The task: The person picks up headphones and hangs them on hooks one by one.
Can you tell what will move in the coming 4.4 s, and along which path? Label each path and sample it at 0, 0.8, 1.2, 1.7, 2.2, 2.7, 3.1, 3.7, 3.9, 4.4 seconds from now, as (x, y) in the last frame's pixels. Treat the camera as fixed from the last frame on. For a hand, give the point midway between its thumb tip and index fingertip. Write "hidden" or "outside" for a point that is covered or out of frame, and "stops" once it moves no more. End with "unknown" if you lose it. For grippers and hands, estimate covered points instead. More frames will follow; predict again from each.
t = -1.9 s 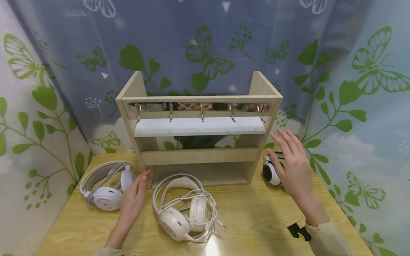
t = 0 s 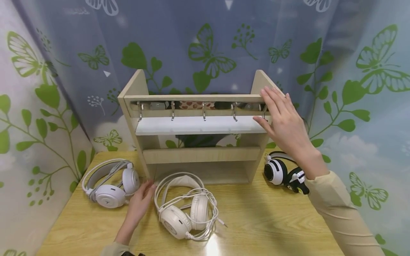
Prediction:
cream headphones with white cable: (184, 206) (184, 206) (184, 206) (184, 206) (184, 206) (185, 205) (186, 206) (192, 207) stops
left hand: (155, 180) (156, 184) (158, 186) (160, 188) (163, 190) (163, 187) (164, 184) (172, 178) stops

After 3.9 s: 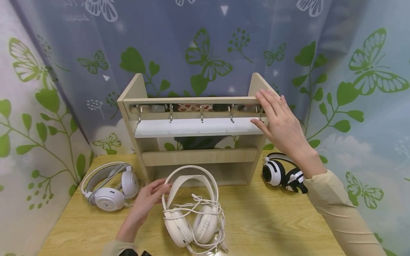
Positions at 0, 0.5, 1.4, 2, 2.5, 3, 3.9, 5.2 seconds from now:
cream headphones with white cable: (192, 208) (193, 207) (197, 202) (203, 196) (204, 190) (207, 189) (218, 182) (230, 178)
left hand: (171, 179) (173, 178) (178, 172) (184, 167) (187, 162) (190, 161) (199, 155) (212, 149)
right hand: (252, 108) (252, 109) (265, 109) (272, 110) stops

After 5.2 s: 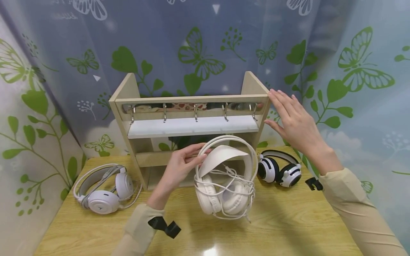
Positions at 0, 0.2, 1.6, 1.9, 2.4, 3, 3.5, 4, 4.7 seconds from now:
cream headphones with white cable: (226, 176) (227, 175) (241, 163) (245, 161) (248, 159) (249, 156) (248, 153) (250, 151) (251, 152)
left hand: (207, 148) (208, 147) (222, 134) (226, 132) (231, 130) (231, 130) (230, 130) (231, 132) (229, 134)

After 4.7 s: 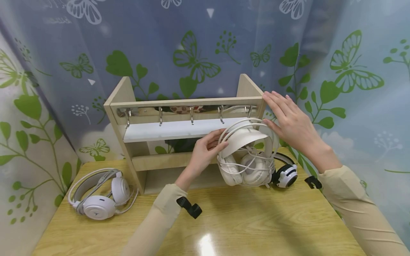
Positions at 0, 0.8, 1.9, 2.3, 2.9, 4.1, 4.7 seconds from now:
left hand: (225, 136) (224, 137) (203, 140) (189, 144) (167, 149) (119, 159) (98, 164)

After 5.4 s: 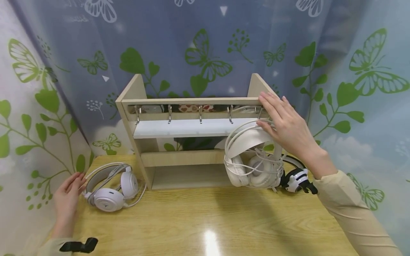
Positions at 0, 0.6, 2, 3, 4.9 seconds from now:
left hand: (87, 172) (84, 183) (94, 185) (91, 184) (92, 179)

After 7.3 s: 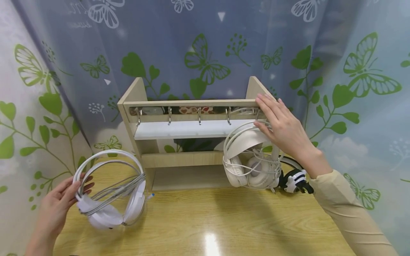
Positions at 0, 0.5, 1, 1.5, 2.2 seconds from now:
white headphones with gray cable: (110, 189) (111, 189) (117, 187) (127, 187) (138, 183)
left hand: (91, 176) (91, 176) (96, 174) (107, 171) (117, 167)

